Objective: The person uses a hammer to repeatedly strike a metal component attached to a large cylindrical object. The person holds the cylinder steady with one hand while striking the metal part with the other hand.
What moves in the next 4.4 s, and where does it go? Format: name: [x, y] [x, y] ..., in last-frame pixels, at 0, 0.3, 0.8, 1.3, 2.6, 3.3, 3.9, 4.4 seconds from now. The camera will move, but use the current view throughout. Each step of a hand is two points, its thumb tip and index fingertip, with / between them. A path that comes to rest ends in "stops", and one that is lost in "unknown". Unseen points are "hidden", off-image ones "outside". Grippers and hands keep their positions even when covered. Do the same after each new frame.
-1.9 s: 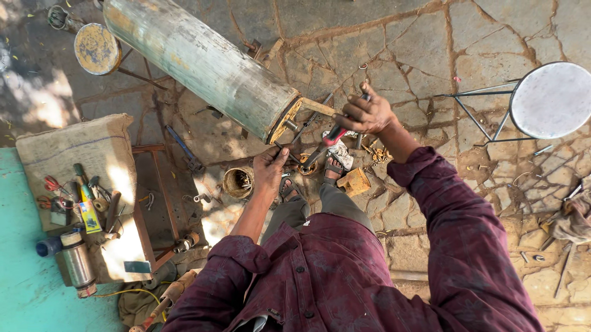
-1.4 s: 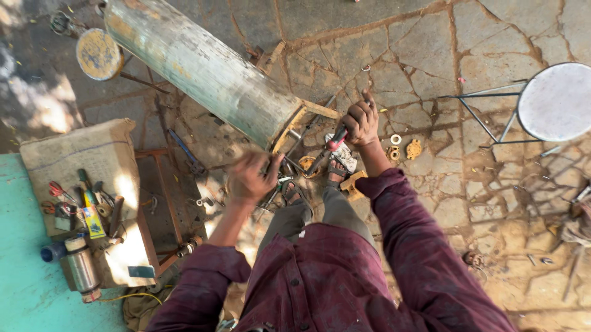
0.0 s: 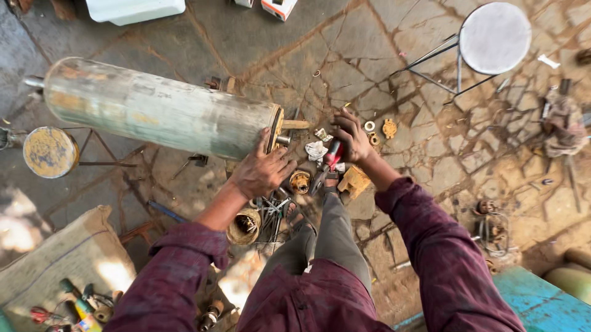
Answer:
red-handled pliers: [331, 159] [326, 148] [324, 150] [333, 188] [337, 126] [328, 201] [344, 206] [347, 188]
large grey metal cylinder: [164, 109] [162, 103] [162, 103] [165, 120] [183, 95] [156, 140] [152, 124] [152, 124]
left hand: [292, 171]/[293, 165] [293, 167]/[295, 158] [294, 164]/[297, 154] [295, 160]/[299, 160] [276, 158]/[266, 115] [278, 168]/[259, 127] [313, 160]/[318, 151] [284, 162]/[293, 150]
right hand: [327, 145]/[334, 130] [322, 125]/[320, 113] [316, 139]/[321, 124] [328, 205]/[330, 190] [335, 91]/[338, 92] [322, 231]/[321, 227] [332, 239]/[323, 231] [337, 217]/[337, 205]

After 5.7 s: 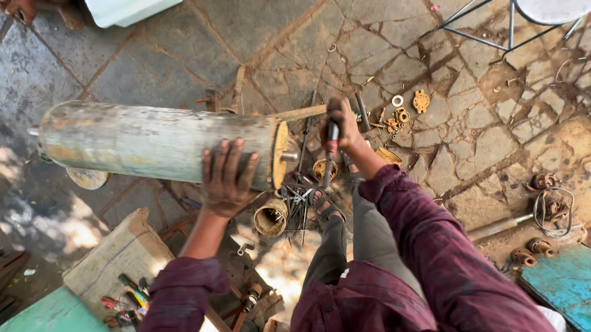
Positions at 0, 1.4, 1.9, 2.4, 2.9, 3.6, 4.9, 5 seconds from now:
red-handled pliers: [331, 146] [358, 216] [352, 207] [357, 184] [337, 139] [324, 129] [329, 141] [330, 138]
large grey metal cylinder: [163, 144] [149, 148] [149, 148] [149, 148] [149, 148] [149, 148] [160, 144] [158, 142]
left hand: [271, 183]/[253, 145] [302, 156]/[298, 158] [307, 170]/[311, 162] [293, 177]/[297, 165] [284, 179]/[298, 167] [295, 187]/[301, 172] [272, 176]/[275, 156] [278, 179]/[280, 157]
right hand: [323, 122]/[330, 114] [348, 246]/[336, 232] [345, 237]/[337, 231] [348, 211]/[351, 195] [335, 131]/[334, 106] [325, 115]/[321, 94] [320, 105]/[321, 104] [321, 108]/[323, 105]

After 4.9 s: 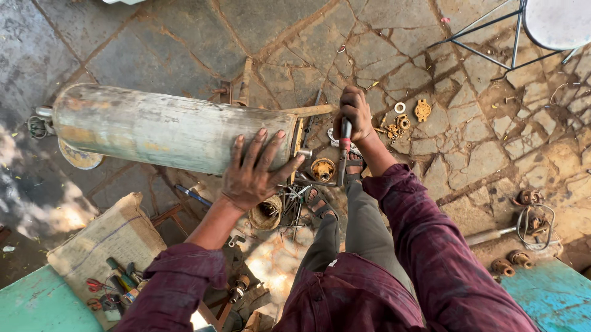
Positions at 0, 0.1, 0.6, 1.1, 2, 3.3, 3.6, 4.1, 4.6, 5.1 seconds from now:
red-handled pliers: [344, 143] [345, 140] [352, 187] [373, 198] [365, 187] [354, 153] [345, 126] [346, 114] [358, 124] [347, 193]
thin dark L-shaped hex key: hidden hidden [349, 161] [349, 143] hidden hidden hidden hidden [327, 167] hidden
large grey metal cylinder: [175, 131] [175, 129] [183, 128] [203, 108] [171, 132] [171, 132] [171, 132] [171, 132] [176, 132] [181, 121]
left hand: [289, 174]/[297, 154] [295, 177]/[302, 155] [298, 163]/[305, 156] [326, 130]/[335, 106] [320, 152]/[327, 139] [292, 162]/[298, 149] [293, 173]/[306, 157] [292, 160]/[311, 141] [304, 161]/[311, 128] [286, 175]/[302, 141]
right hand: [338, 107]/[341, 106] [339, 110]/[342, 108] [337, 197]/[347, 184] [366, 216]/[368, 222] [352, 208]/[350, 210] [358, 166]/[358, 135] [351, 111]/[343, 92] [342, 88]/[339, 75] [355, 107]/[355, 101] [331, 202]/[333, 186]

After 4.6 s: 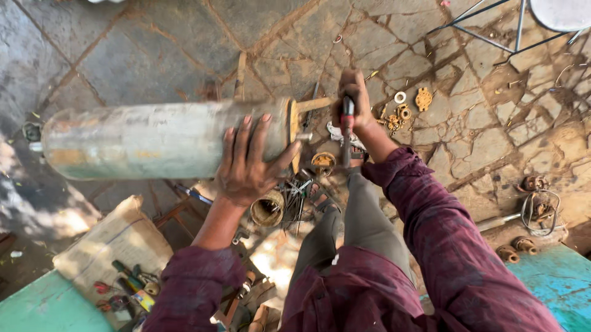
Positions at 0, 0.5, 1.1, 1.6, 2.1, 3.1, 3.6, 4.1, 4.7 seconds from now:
red-handled pliers: [346, 124] [339, 189] [336, 174] [349, 183] [356, 183] [358, 173] [337, 127] [337, 147] [329, 236]
thin dark L-shaped hex key: [319, 167] hidden hidden hidden hidden hidden hidden [310, 177] [287, 203]
large grey metal cylinder: [170, 141] [175, 130] [171, 121] [156, 118] [156, 118] [156, 118] [156, 118] [161, 127] [142, 144]
left hand: [292, 167]/[297, 137] [279, 178]/[289, 149] [299, 156]/[310, 129] [301, 156]/[300, 146] [307, 173]/[315, 162] [282, 170]/[299, 156] [294, 175]/[305, 158] [291, 195]/[289, 152] [277, 208]/[264, 186]
right hand: [343, 107]/[343, 101] [325, 199]/[326, 183] [329, 200]/[331, 182] [343, 204]/[343, 197] [347, 203]/[346, 194] [348, 185]/[356, 155] [335, 114]/[337, 97] [326, 137]/[331, 130] [327, 270]/[329, 252]

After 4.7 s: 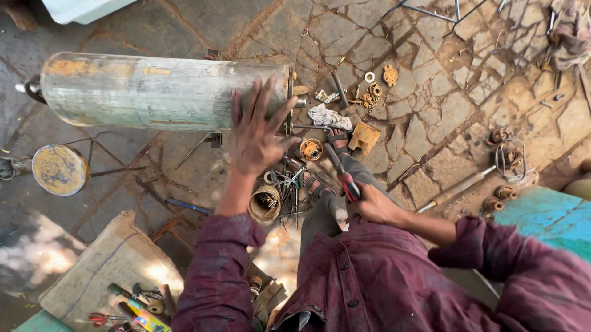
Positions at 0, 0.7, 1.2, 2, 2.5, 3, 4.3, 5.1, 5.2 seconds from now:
red-handled pliers: [344, 177] [340, 140] [324, 143] [330, 163] [349, 125] [357, 152] [333, 85] [340, 149] [339, 151]
thin dark L-shaped hex key: [310, 127] [311, 124] [310, 123] [312, 124] [306, 123] [305, 125] [303, 116] [316, 113] [322, 115]
large grey metal cylinder: [166, 93] [167, 83] [167, 83] [167, 83] [167, 83] [167, 83] [167, 83] [184, 68] [190, 71]
left hand: [299, 140]/[291, 107] [301, 121]/[303, 120] [297, 120]/[299, 119] [302, 118]/[303, 118] [303, 122]/[303, 118] [298, 124]/[297, 112] [291, 125]/[292, 122] [300, 88]/[281, 55] [299, 94]/[285, 63]
right hand: [350, 208]/[347, 193] [351, 156]/[344, 141] [324, 150]/[322, 134] [331, 175]/[328, 175] [342, 140]/[350, 119] [355, 172]/[357, 146] [327, 65]/[326, 70] [333, 172]/[333, 174] [336, 170]/[336, 174]

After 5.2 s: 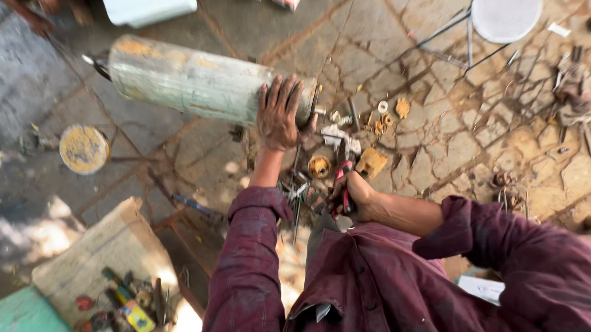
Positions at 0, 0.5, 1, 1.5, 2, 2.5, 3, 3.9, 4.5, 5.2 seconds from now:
red-handled pliers: [344, 172] [340, 183] [370, 185] [372, 167] [375, 158] [367, 138] [334, 117] [333, 176] [334, 181] [372, 188]
thin dark L-shaped hex key: [331, 136] hidden hidden hidden hidden hidden [315, 150] [318, 135] hidden hidden
large grey metal cylinder: [211, 83] [199, 85] [199, 85] [199, 85] [199, 85] [199, 85] [199, 85] [202, 93] [192, 91] [192, 91]
left hand: [311, 114]/[300, 84] [316, 137]/[315, 131] [313, 150]/[317, 140] [313, 150]/[314, 138] [308, 149]/[311, 140] [292, 159]/[306, 145] [297, 157]/[307, 145] [295, 112]/[287, 84] [319, 138]/[316, 133] [303, 150]/[307, 140]
right hand: [339, 191]/[339, 194] [339, 205]/[330, 198] [363, 204]/[356, 199] [363, 195]/[357, 181] [367, 188]/[367, 168] [363, 131]/[364, 117] [333, 99]/[330, 102] [328, 195]/[325, 194] [332, 199]/[327, 199] [362, 206]/[367, 192]

